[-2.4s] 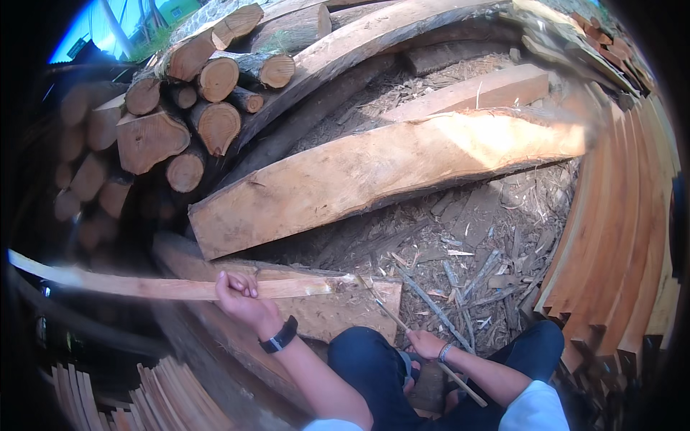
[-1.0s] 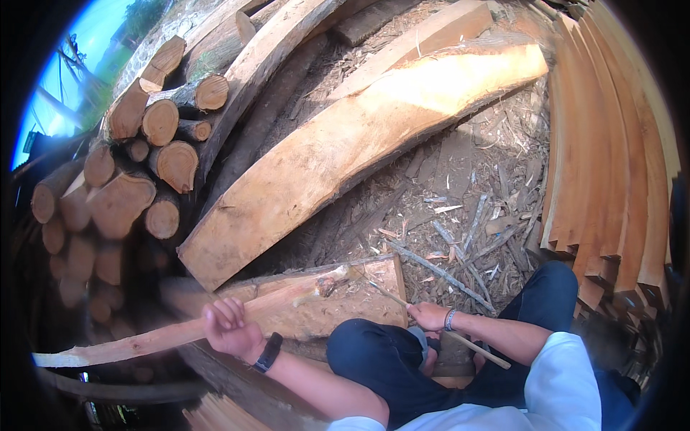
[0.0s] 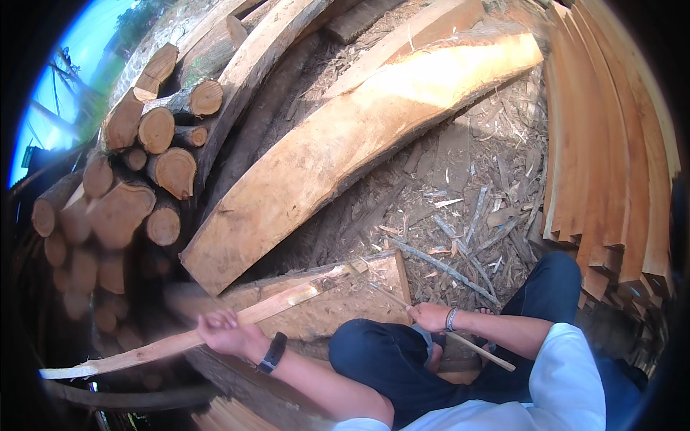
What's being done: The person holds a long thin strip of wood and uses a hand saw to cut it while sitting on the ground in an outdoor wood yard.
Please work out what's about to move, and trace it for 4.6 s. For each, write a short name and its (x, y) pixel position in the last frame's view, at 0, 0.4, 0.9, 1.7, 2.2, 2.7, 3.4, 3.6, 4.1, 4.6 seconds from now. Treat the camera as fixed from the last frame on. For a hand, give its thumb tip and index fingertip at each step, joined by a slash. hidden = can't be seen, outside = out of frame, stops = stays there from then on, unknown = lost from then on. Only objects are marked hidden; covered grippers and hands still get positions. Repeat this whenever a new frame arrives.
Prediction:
right hand: (406, 306)/(424, 325) (406, 308)/(415, 319) (404, 315)/(415, 329) (403, 313)/(413, 328) (404, 309)/(418, 331) (401, 317)/(409, 327) (404, 310)/(418, 327) (405, 309)/(417, 323) stops

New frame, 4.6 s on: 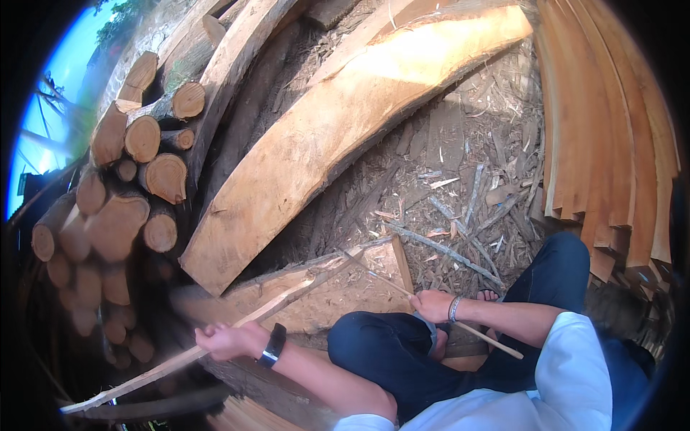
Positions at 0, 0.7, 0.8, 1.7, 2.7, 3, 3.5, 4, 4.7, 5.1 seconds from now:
long tapered wood strip: (197, 352) (192, 334) (192, 335) (193, 334) (195, 339) (195, 336) (193, 336) (192, 342) (194, 342) (198, 351)
left hand: (192, 330)/(208, 330) (193, 314)/(210, 328) (195, 315)/(212, 330) (207, 320)/(219, 332) (210, 323)/(221, 334) (210, 322)/(220, 333) (201, 319)/(215, 332) (196, 322)/(212, 336) (205, 329)/(217, 340) (214, 342)/(223, 348)
right hand: (405, 302)/(415, 309) (400, 295)/(415, 312) (399, 295)/(414, 311) (402, 293)/(418, 311) (403, 291)/(423, 310) (401, 290)/(421, 309) (406, 293)/(426, 314) (408, 291)/(424, 313) stops

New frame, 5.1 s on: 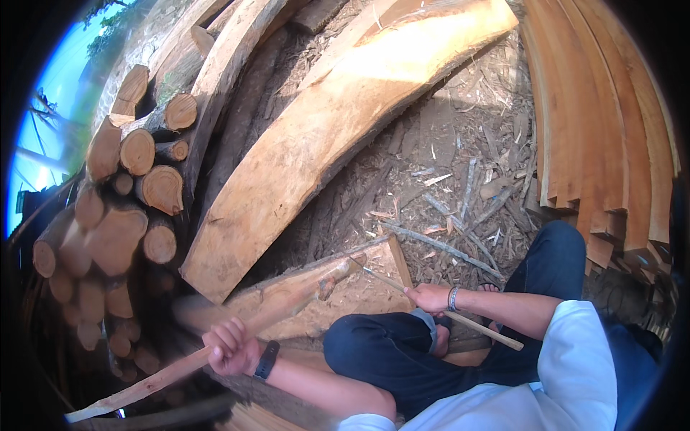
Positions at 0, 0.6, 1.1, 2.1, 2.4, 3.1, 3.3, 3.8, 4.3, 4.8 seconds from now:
long tapered wood strip: (202, 358) (198, 349) (206, 356) (200, 361) (199, 358) (191, 350) stops
long-handled hand saw: (401, 288) (405, 285) (403, 289) (399, 294) (393, 298) (396, 292) (396, 290) (386, 297) stops
left hand: (216, 348)/(226, 354) (208, 336)/(221, 348) (197, 339)/(211, 348) (197, 340)/(211, 347) (197, 338)/(211, 345) (209, 328)/(223, 339) (210, 328)/(224, 340) (206, 328)/(223, 338) (199, 325)/(215, 336) (199, 326)/(215, 336)
right hand: (405, 286)/(427, 307) (407, 287)/(430, 308) (409, 285)/(426, 302) (405, 295)/(423, 311) (403, 299)/(419, 311) (404, 299)/(416, 309) (402, 298)/(415, 308) (397, 304)/(407, 314) (397, 301)/(409, 313) (398, 301)/(415, 314)

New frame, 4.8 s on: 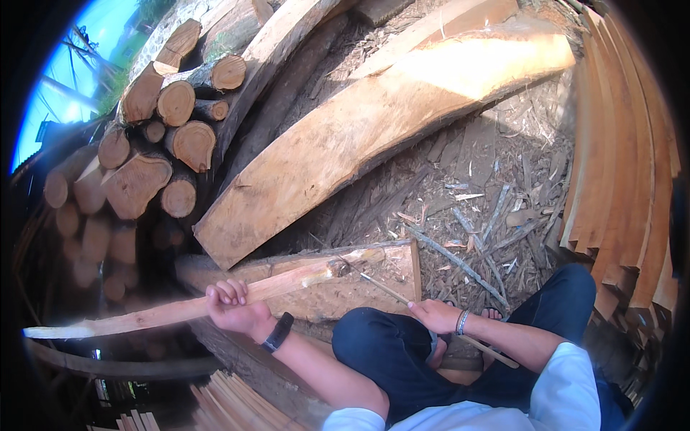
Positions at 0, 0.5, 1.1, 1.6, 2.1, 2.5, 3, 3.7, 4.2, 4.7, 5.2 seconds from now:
long tapered wood strip: (194, 308) (194, 311) (192, 314) (145, 291) (127, 219) (175, 163) (261, 106) (350, 55) (410, 48) (428, 37) (505, 35)
long-handled hand saw: (401, 298) (400, 303) (397, 301) (402, 279) (409, 232) (401, 230) (450, 178) (450, 88) (443, 96) (458, 75) (511, 78)
left hand: (210, 289)/(223, 303) (208, 292)/(222, 305) (210, 292)/(224, 304) (228, 279)/(243, 291) (207, 295)/(256, 275) (224, 238)/(283, 233) (307, 173)/(334, 181) (380, 153)/(371, 153) (417, 159)/(405, 139) (437, 196)/(451, 217) (418, 174)/(426, 171)
right hand: (410, 306)/(421, 323) (410, 309)/(416, 322) (409, 307)/(418, 319) (420, 287)/(419, 284) (432, 259)/(438, 272) (430, 257)/(438, 264) (452, 227)/(458, 231) (429, 150)/(433, 144) (421, 143)/(425, 145) (438, 128)/(447, 135) (462, 117)/(465, 126)

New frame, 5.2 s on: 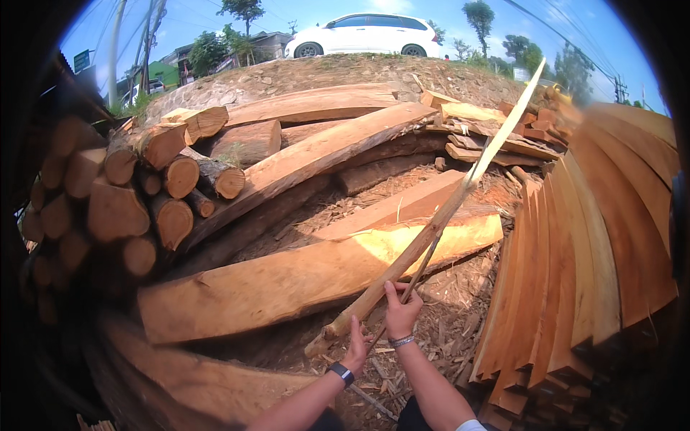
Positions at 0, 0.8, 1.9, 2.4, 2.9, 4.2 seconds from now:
long tapered wood strip: (433, 228) (350, 298) (215, 304) (232, 302) (249, 306) (242, 324)
long-handled hand saw: (427, 259) (405, 296) (414, 284) (390, 291) (328, 330) (351, 311)
left hand: (352, 317)/(356, 319) (306, 303)/(314, 295) (165, 321)/(172, 312) (163, 340)/(172, 328) (181, 340)/(191, 332) (176, 349)/(182, 349)
right hand: (389, 282)/(390, 287) (379, 290)/(375, 293) (401, 292)/(395, 304) (397, 304)/(391, 317) (347, 346)/(358, 346) (362, 336)/(374, 342)

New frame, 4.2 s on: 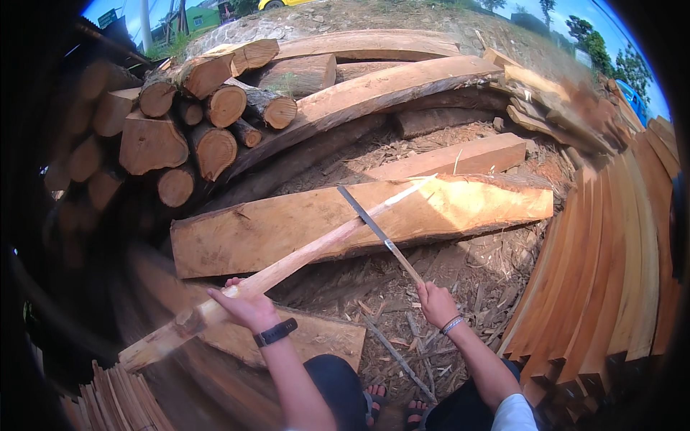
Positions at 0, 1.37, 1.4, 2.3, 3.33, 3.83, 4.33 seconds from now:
long tapered wood strip: (286, 265) (289, 267) (289, 268) (275, 276) (304, 284) (298, 164) (229, 24)
long-handled hand saw: (404, 263) (408, 262) (410, 261) (393, 274) (405, 278) (417, 275) (405, 297)
left hand: (207, 290)/(213, 290) (214, 289)/(228, 283) (213, 290)/(227, 284) (208, 294)/(225, 289) (272, 286)/(285, 281) (195, 161)/(215, 166) outside/(185, 1)
right hand: (412, 292)/(421, 299) (420, 284)/(425, 295) (417, 287)/(422, 298) (411, 291)/(416, 300) (410, 297)/(407, 310) (425, 301)/(414, 313) (414, 319)/(403, 330)

